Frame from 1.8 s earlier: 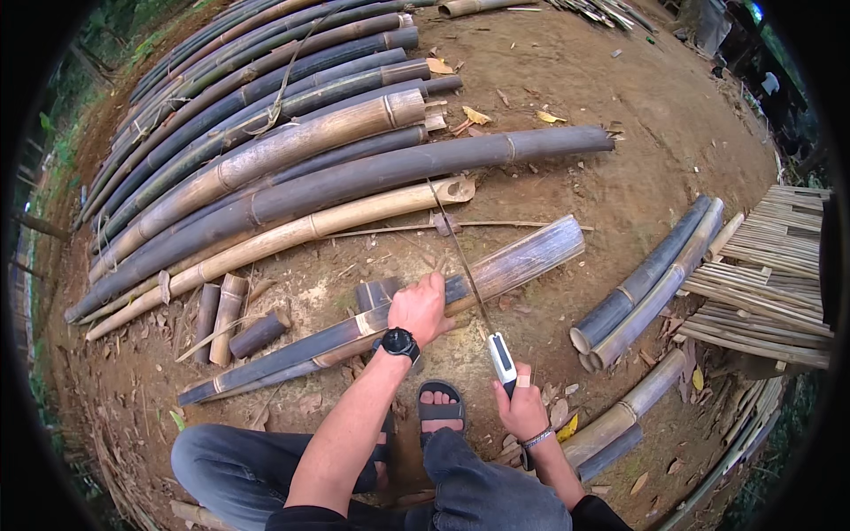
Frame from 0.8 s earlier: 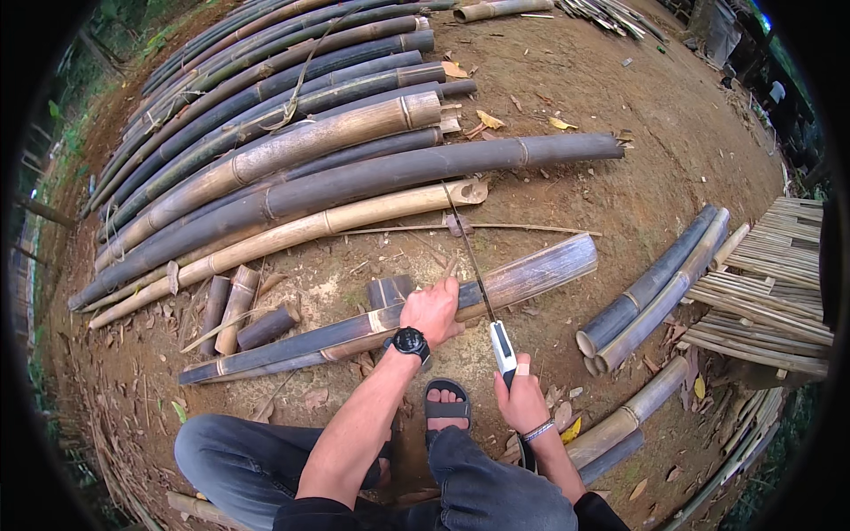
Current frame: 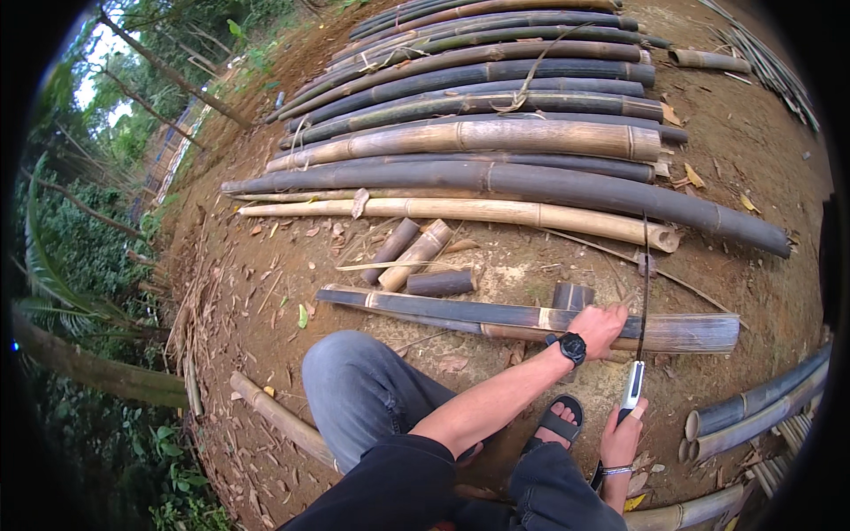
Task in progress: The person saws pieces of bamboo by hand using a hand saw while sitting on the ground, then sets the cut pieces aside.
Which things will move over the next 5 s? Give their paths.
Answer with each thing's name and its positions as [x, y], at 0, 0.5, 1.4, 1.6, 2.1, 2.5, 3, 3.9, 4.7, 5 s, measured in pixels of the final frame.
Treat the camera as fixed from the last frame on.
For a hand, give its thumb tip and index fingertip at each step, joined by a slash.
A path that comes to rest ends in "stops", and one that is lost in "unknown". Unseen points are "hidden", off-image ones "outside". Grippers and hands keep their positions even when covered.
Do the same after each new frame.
hand saw with white and black handle: [640, 350] [634, 353] [635, 357] [636, 371] [629, 348] [629, 354] [626, 388] [623, 355] [607, 390] [612, 360]
narrow dark bamboo strip with pale inner side: [485, 313] [500, 316] [504, 314] [506, 313] [501, 312] [501, 312] [503, 312] [501, 312] [512, 311] [511, 311]
left hand: [606, 347]/[614, 316] [606, 353]/[611, 319] [601, 352]/[607, 321] [602, 353]/[608, 322] [598, 348]/[602, 316] [599, 348]/[603, 317] [603, 349]/[607, 316] [597, 347]/[599, 314] stops
right hand: [619, 407]/[634, 399] [614, 406]/[630, 401] [616, 412]/[634, 406] [615, 422]/[635, 416] [610, 403]/[629, 396] [610, 407]/[630, 400] [605, 432]/[626, 425] [606, 407]/[624, 401] [593, 434]/[612, 427] [597, 420]/[614, 416]

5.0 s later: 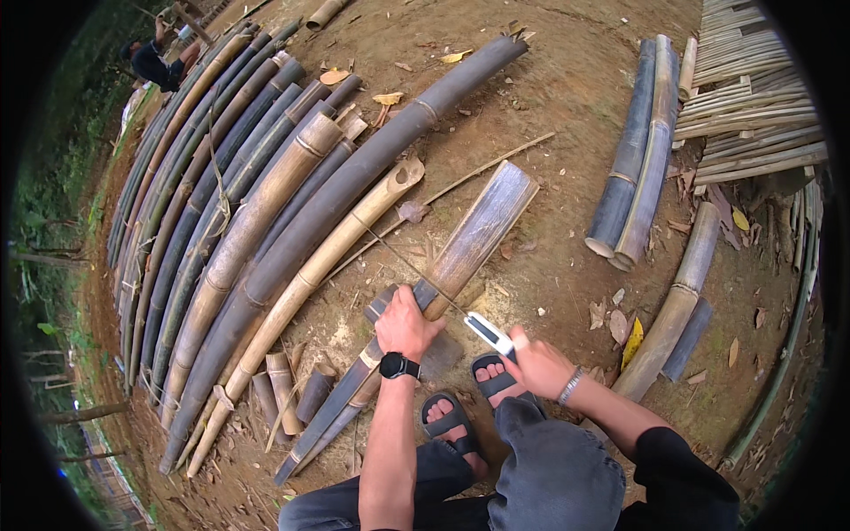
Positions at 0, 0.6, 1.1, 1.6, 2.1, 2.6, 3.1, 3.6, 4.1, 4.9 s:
hand saw with white and black handle: [464, 313] [453, 297] [468, 322] [469, 323] [462, 298] [492, 312] [467, 290] [502, 318] [465, 288] [489, 309]
right hand: [509, 361]/[519, 340] [495, 348]/[505, 324] [509, 370]/[520, 347] [510, 369]/[518, 348] [500, 346]/[511, 325] [524, 360]/[535, 338] [503, 339]/[514, 316] [528, 361]/[538, 338] [509, 340]/[518, 318] [523, 359]/[534, 331]

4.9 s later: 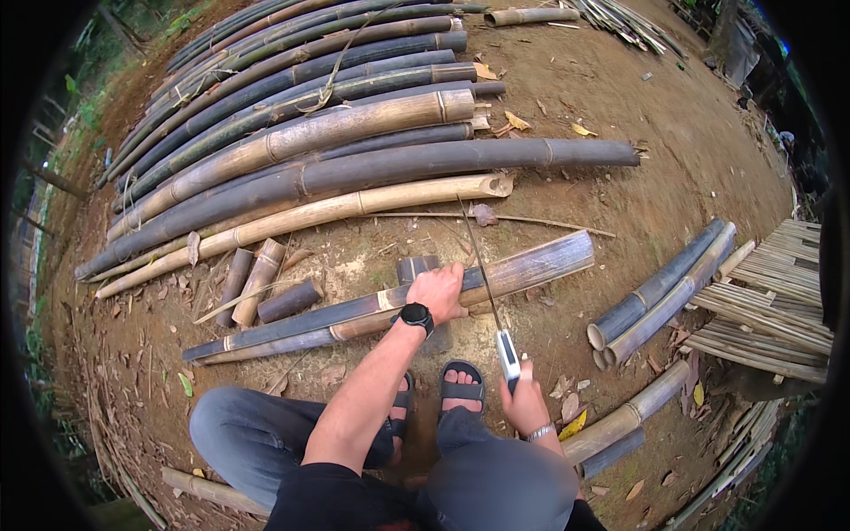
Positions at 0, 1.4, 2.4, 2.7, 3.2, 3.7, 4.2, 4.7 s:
hand saw with white and black handle: [499, 325] [497, 308] [599, 331] [641, 361] [663, 422] [654, 452] [619, 415] [558, 351]
narrow dark bamboo strip with pale inner side: [341, 312] [339, 309] [339, 297] [352, 207] [701, 213] [676, 244] [602, 307] [602, 307]
wide tan and gray split bamboo piece: [429, 300] [429, 300] [429, 300] [429, 300] [429, 300] [429, 300] [429, 300] [405, 302]
left hand: [463, 311]/[451, 281] [463, 316]/[455, 287] [463, 287]/[445, 258] [482, 199]/[453, 149] unknown
right hand: [502, 380]/[522, 364] [499, 363]/[515, 351] [572, 378]/[585, 371] [600, 400]/[608, 398] [622, 450]/[639, 446] [607, 475]/[612, 479] [581, 448]/[596, 446] [539, 397]/[553, 397]

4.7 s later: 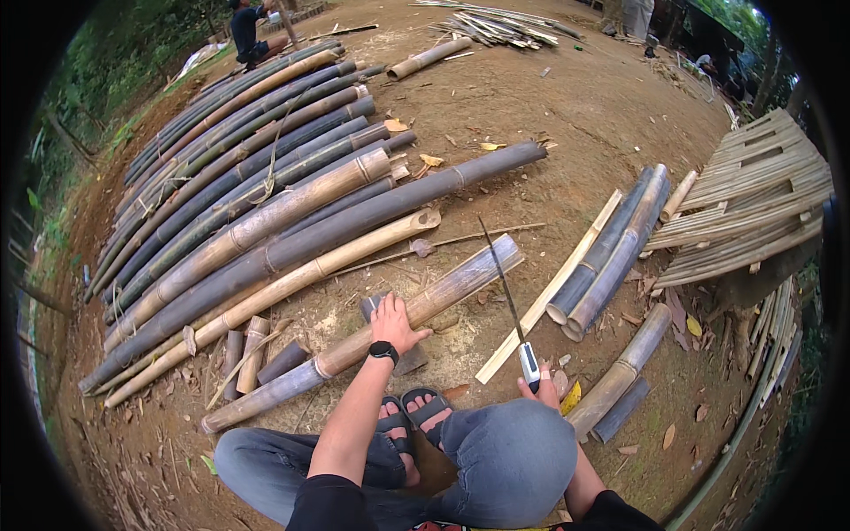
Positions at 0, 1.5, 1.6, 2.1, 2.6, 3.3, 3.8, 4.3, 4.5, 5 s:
hand saw with white and black handle: [521, 336] [452, 322] [462, 334] [454, 320] [459, 323] [471, 338] [460, 319] [463, 325] [461, 324] [469, 336]
left hand: [426, 330]/[398, 296] [435, 332]/[414, 313] stops
right hand: [519, 381]/[533, 377] [463, 361]/[478, 346] [471, 371]/[486, 359] [467, 362]/[482, 348] [471, 362]/[484, 348] [478, 372]/[492, 359] [471, 356]/[485, 344] [476, 369]/[490, 357] [474, 363]/[488, 348] [478, 375]/[493, 363]

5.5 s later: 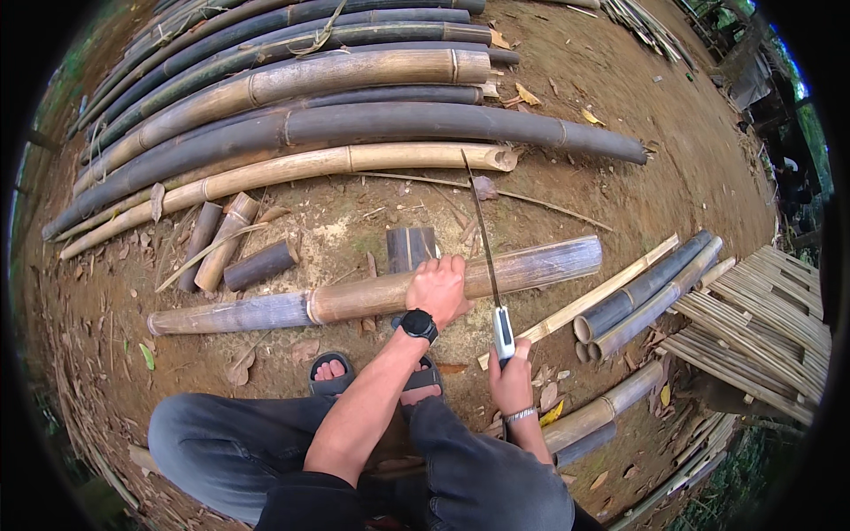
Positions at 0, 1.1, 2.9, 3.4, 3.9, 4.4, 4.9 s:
hand saw with white and black handle: [497, 301] [491, 265] [468, 270] [479, 281] [479, 297] [479, 311] [479, 290]
wide tan and gray split bamboo piece: [389, 292] [381, 280] [361, 286] [372, 284] stops
left hand: [470, 300]/[454, 269] [465, 287]/[449, 243] [434, 292]/[422, 251] [444, 292]/[432, 257] [444, 293]/[430, 262] stops
right hand: [493, 351]/[513, 341] [488, 314]/[507, 308] [466, 320]/[484, 314] [477, 333]/[498, 320] [477, 347]/[497, 337] [477, 353]/[497, 342] [478, 349]/[501, 336]

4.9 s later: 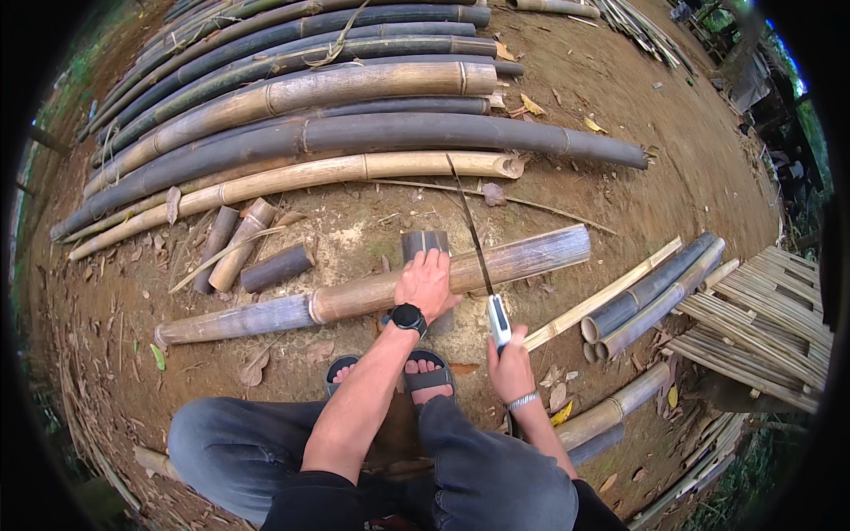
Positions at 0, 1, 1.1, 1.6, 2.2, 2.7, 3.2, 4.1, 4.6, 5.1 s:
hand saw with white and black handle: [490, 291] [488, 289] [484, 292] [494, 311] [500, 337] [487, 310] [503, 319] [509, 304] [511, 344] [501, 313]
wide tan and gray split bamboo piece: [388, 291] [387, 290] [382, 290] [390, 290] [391, 289] [386, 289] [398, 285] [410, 288] [418, 286] [409, 285]
left hand: [455, 294]/[441, 264] [453, 295]/[438, 265] [449, 296]/[434, 266] [458, 294]/[443, 264] [460, 295]/[444, 263] [451, 297]/[435, 267] [471, 293]/[455, 262] [474, 292]/[458, 260] [474, 294]/[460, 260] [466, 296]/[452, 264]
right hand: [490, 347]/[511, 335] [487, 347]/[507, 338] [486, 346]/[505, 336] [494, 347]/[514, 336] [497, 376]/[516, 369] [487, 360]/[508, 349] [501, 365]/[520, 358] [507, 362]/[528, 354] [509, 383]/[527, 378] [502, 362]/[522, 357]

